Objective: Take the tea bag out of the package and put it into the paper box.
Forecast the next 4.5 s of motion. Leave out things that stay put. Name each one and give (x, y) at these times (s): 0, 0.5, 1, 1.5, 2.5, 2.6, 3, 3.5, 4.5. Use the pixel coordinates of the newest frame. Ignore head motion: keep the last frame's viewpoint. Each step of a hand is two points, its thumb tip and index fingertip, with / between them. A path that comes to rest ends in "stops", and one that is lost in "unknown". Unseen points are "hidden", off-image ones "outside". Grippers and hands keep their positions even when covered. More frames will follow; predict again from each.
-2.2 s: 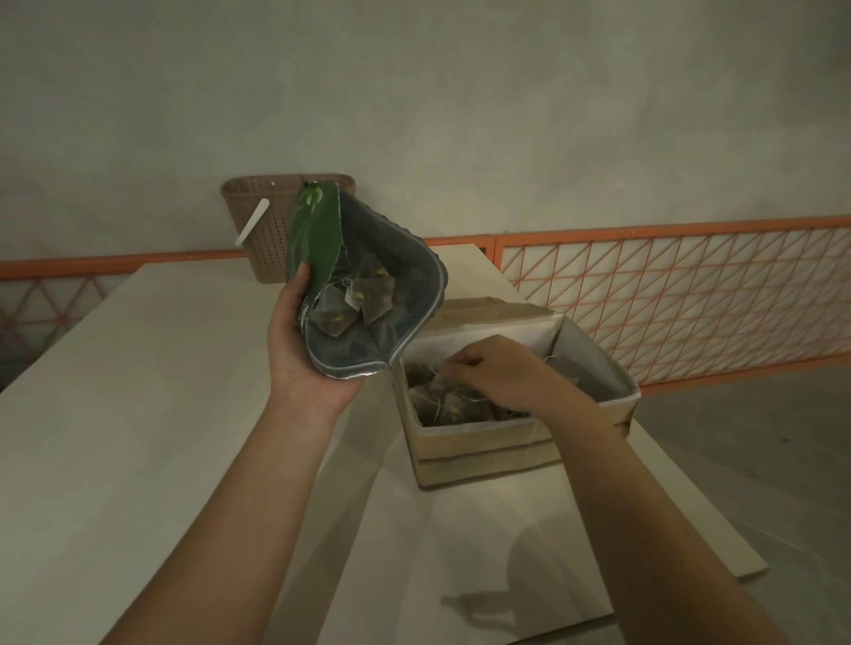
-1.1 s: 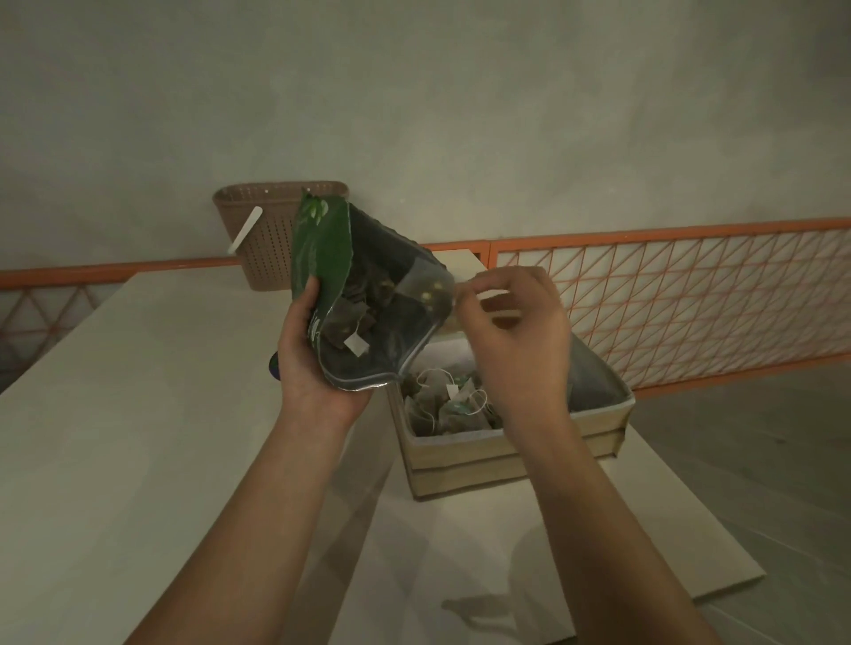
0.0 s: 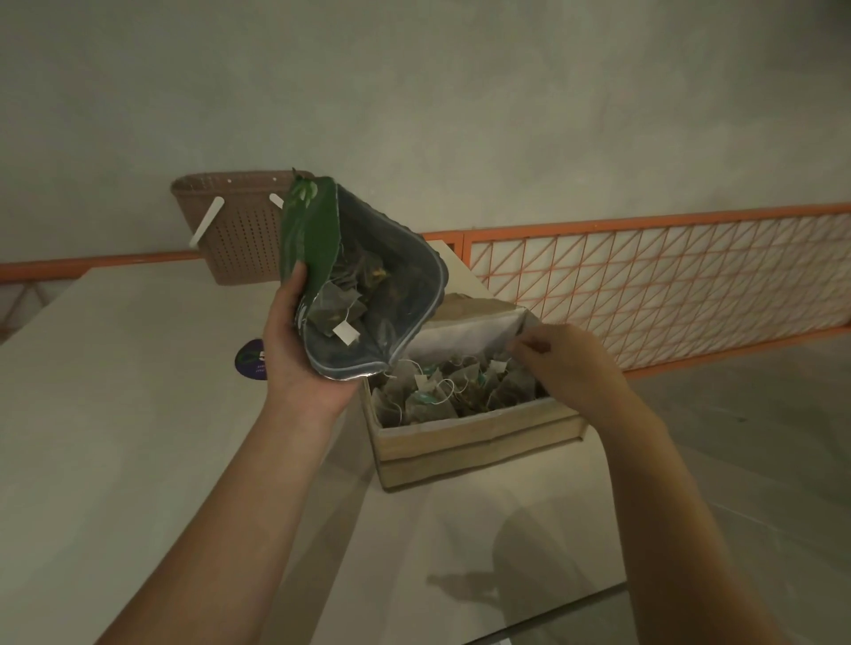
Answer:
green foil tea pouch: (359, 277) (342, 273) (323, 257) (327, 265) (347, 274) (346, 274) (338, 272) (329, 274) (341, 274)
pyramid tea bag: (334, 309) (321, 309) (305, 311) (318, 321) (498, 387) hidden hidden hidden hidden
pyramid tea bag: hidden hidden hidden hidden (348, 274) (348, 274) (341, 276) (332, 277) (495, 376)
left hand: (321, 265)/(359, 259) (298, 271)/(347, 261) (285, 277)/(327, 258) (283, 283)/(328, 268) (309, 273)/(345, 260) (306, 273)/(342, 262) (295, 271)/(340, 262) (290, 273)/(333, 260) (307, 276)/(344, 263)
right hand: (517, 344)/(515, 365) (350, 325)/(340, 312) (324, 305)/(325, 296) (317, 321)/(327, 316) (464, 330)/(464, 341) (461, 319)/(458, 324) (341, 329)/(352, 310) (352, 332)/(356, 334) (483, 297)/(477, 302)

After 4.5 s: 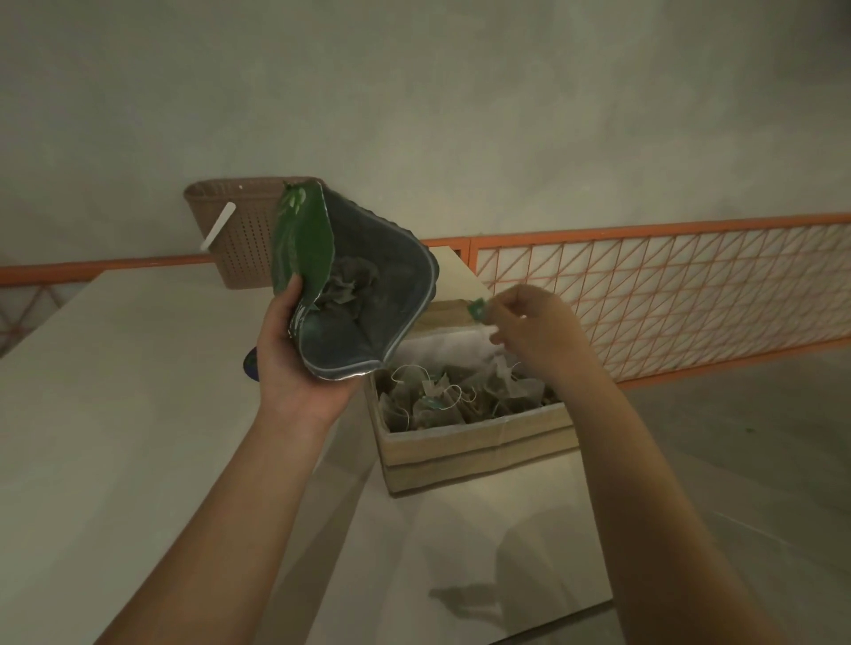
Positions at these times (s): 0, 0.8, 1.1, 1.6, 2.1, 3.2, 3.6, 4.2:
green foil tea pouch: (351, 279) (338, 287) (295, 272) (297, 286) (315, 294) (339, 287) (345, 288) (336, 271)
pyramid tea bag: hidden hidden hidden (321, 302) (331, 311) (479, 310) (458, 380) hidden
pyramid tea bag: hidden hidden hidden hidden (294, 342) (313, 334) (318, 333) (322, 335)
left hand: (318, 281)/(354, 269) (299, 277)/(356, 264) (257, 254)/(327, 247) (260, 272)/(319, 259) (275, 280)/(332, 272) (303, 274)/(349, 264) (307, 273)/(351, 264) (297, 280)/(354, 276)
right hand: (491, 304)/(485, 308) (357, 229)/(352, 193) (322, 230)/(315, 192) (315, 247)/(304, 210) (344, 301)/(357, 279) (471, 311)/(495, 286) (446, 369)/(440, 355) (315, 355)/(336, 314)

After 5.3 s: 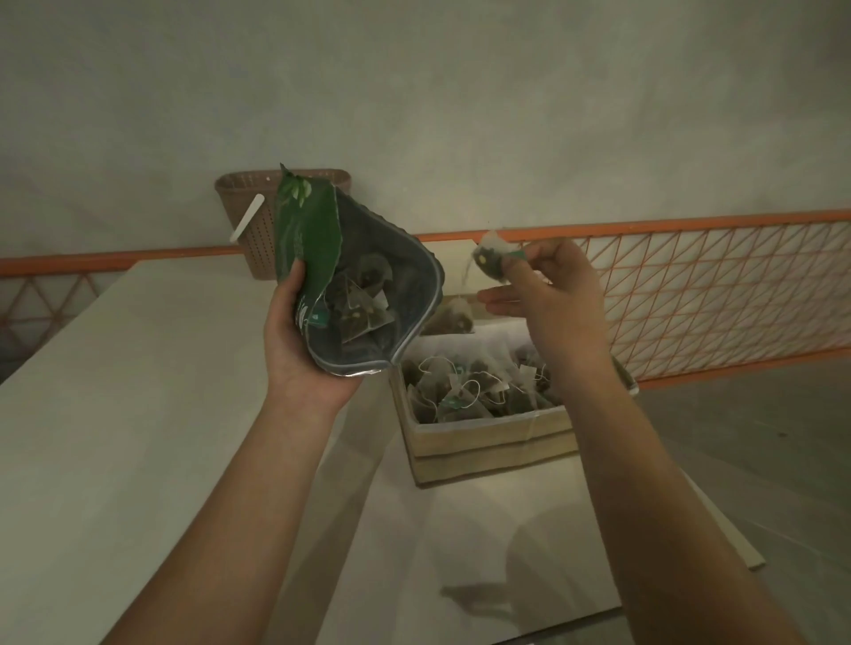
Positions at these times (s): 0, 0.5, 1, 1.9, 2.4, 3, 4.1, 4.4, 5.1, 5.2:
green foil tea pouch: (355, 275) (358, 273) (359, 276) (365, 276) (392, 269) (408, 268) (374, 265) (396, 264) (414, 268) (415, 268)
pyramid tea bag: (495, 258) (486, 354) hidden hidden hidden hidden hidden hidden hidden hidden
pyramid tea bag: (364, 319) (364, 319) (366, 320) (464, 267) (555, 303) hidden hidden hidden hidden hidden
pyramid tea bag: hidden hidden hidden hidden (396, 295) (413, 291) (382, 306) (418, 309) (555, 376) (553, 382)
left hand: (320, 262)/(366, 250) (325, 262)/(366, 254) (321, 265)/(368, 253) (330, 263)/(375, 249) (355, 259)/(401, 250) (371, 254)/(417, 243) (350, 256)/(392, 246) (364, 255)/(416, 249) (379, 256)/(415, 248) (379, 255)/(415, 247)
right hand: (504, 260)/(514, 261) (484, 316)/(472, 305) (453, 322)/(453, 312) (476, 261)/(483, 265) (569, 294)/(575, 277) (522, 313)/(525, 299) (405, 263)/(404, 262) (480, 210)/(477, 215) (543, 285)/(541, 296) (529, 318)/(525, 327)

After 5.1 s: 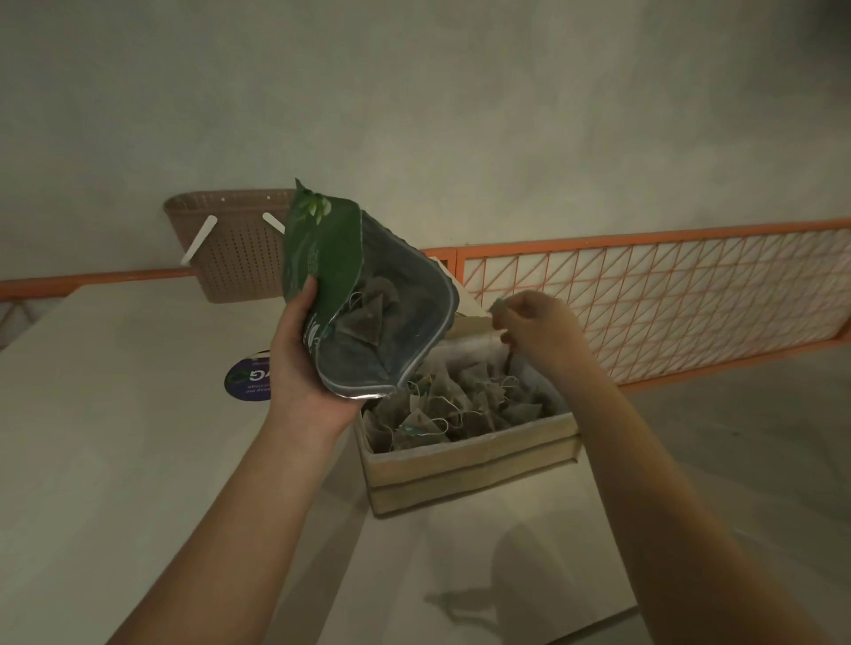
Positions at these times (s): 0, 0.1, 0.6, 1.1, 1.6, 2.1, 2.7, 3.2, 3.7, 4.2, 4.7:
green foil tea pouch: (366, 293) (367, 292) (358, 292) (354, 281) (360, 279) (368, 287) (376, 289) (365, 291) (319, 263) (316, 287) (334, 279)
pyramid tea bag: (363, 321) (364, 321) (358, 321) (351, 328) (366, 339) (513, 296) (475, 377) hidden hidden hidden hidden
pyramid tea bag: hidden hidden hidden hidden hidden hidden hidden hidden hidden (339, 347) (357, 336)
left hand: (327, 282)/(368, 272) (327, 280)/(367, 270) (320, 279)/(364, 271) (318, 284)/(361, 275) (327, 280)/(370, 271) (331, 275)/(374, 260) (338, 278)/(375, 265) (322, 276)/(365, 264) (293, 261)/(353, 250) (278, 278)/(340, 265) (289, 278)/(339, 268)
right hand: (496, 305)/(495, 315) (485, 337)/(483, 346) (463, 318)/(442, 304) (346, 325)/(352, 311) (376, 339)/(372, 331) (503, 285)/(515, 279) (481, 367)/(474, 360) (451, 285)/(457, 248) (382, 272)/(375, 229) (372, 284)/(367, 246) (344, 359)/(368, 330)

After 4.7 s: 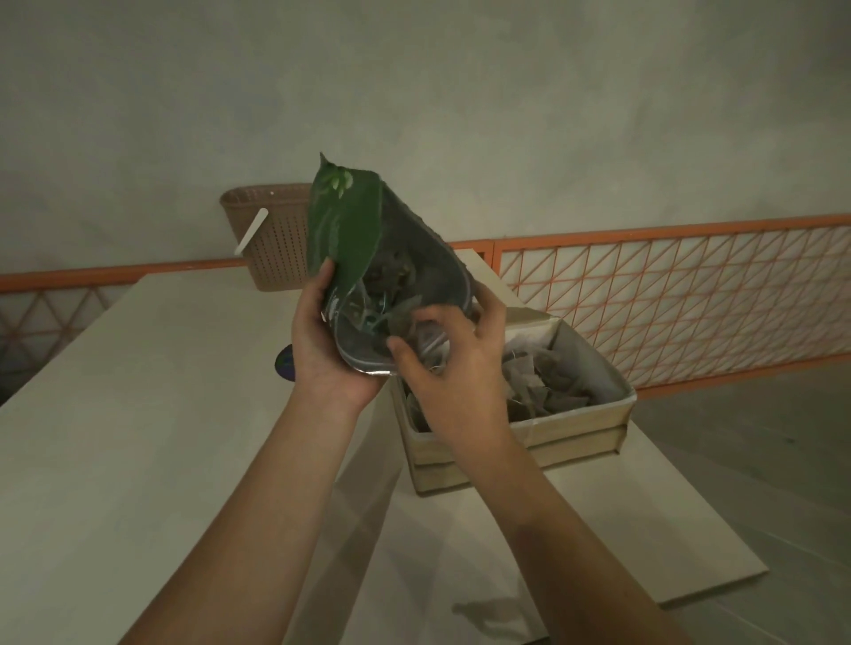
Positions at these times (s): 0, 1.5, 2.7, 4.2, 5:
green foil tea pouch: (383, 266) (391, 281) (380, 267) (404, 265) (391, 271)
pyramid tea bag: (406, 321) (481, 392) hidden hidden hidden
pyramid tea bag: (359, 309) (372, 319) (370, 341) hidden hidden
left hand: (342, 264)/(387, 256) (359, 275)/(393, 263) (340, 280)/(386, 271) (367, 251)/(425, 244) (362, 263)/(411, 259)
right hand: (393, 342)/(415, 314) (481, 378)/(501, 413) (371, 337)/(377, 335) (467, 248)/(454, 216) (441, 272)/(438, 235)

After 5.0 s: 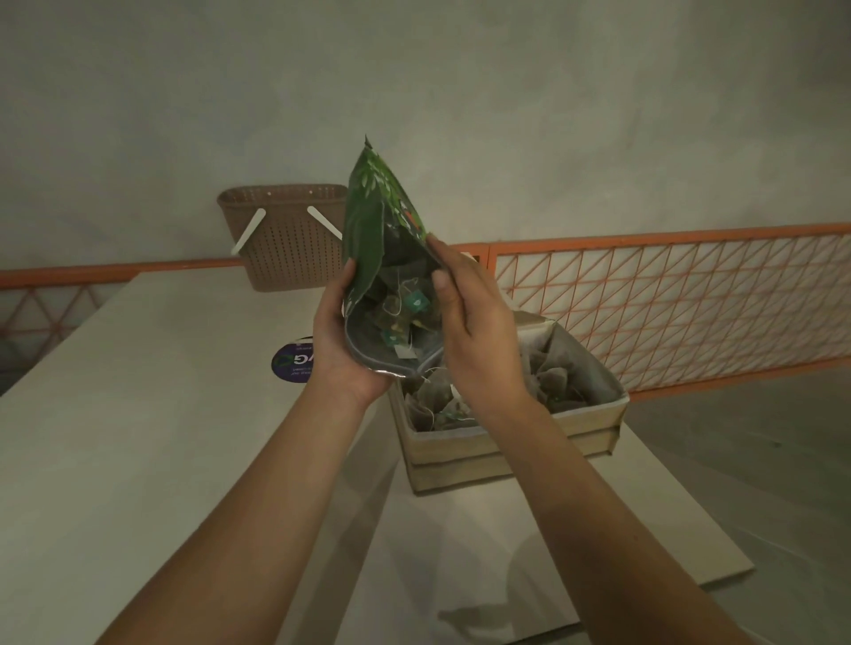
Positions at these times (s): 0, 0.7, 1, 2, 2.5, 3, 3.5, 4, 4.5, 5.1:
pyramid tea bag: (390, 323) (404, 317) (466, 297) hidden hidden hidden hidden hidden hidden hidden
pyramid tea bag: hidden hidden (413, 305) (418, 307) (427, 321) (424, 302) (524, 291) (500, 324) hidden hidden
pyramid tea bag: hidden hidden hidden hidden hidden hidden (395, 307) (389, 305) (389, 311) (382, 322)
left hand: (362, 264)/(411, 261) (364, 268)/(410, 266) (363, 271)/(406, 265) (369, 277)/(406, 267) (376, 283)/(413, 270) (358, 270)/(407, 265) (348, 267)/(389, 255) (339, 270)/(385, 257) (338, 270)/(382, 260) (337, 277)/(385, 268)
right hand: (441, 274)/(438, 237) (424, 321)/(433, 316) (492, 287)/(490, 285) (510, 334)/(502, 316) (423, 333)/(434, 305) (438, 316)/(441, 311) (528, 290)/(542, 290) (507, 314)/(503, 310) (464, 314)/(454, 307) (389, 331)/(395, 327)

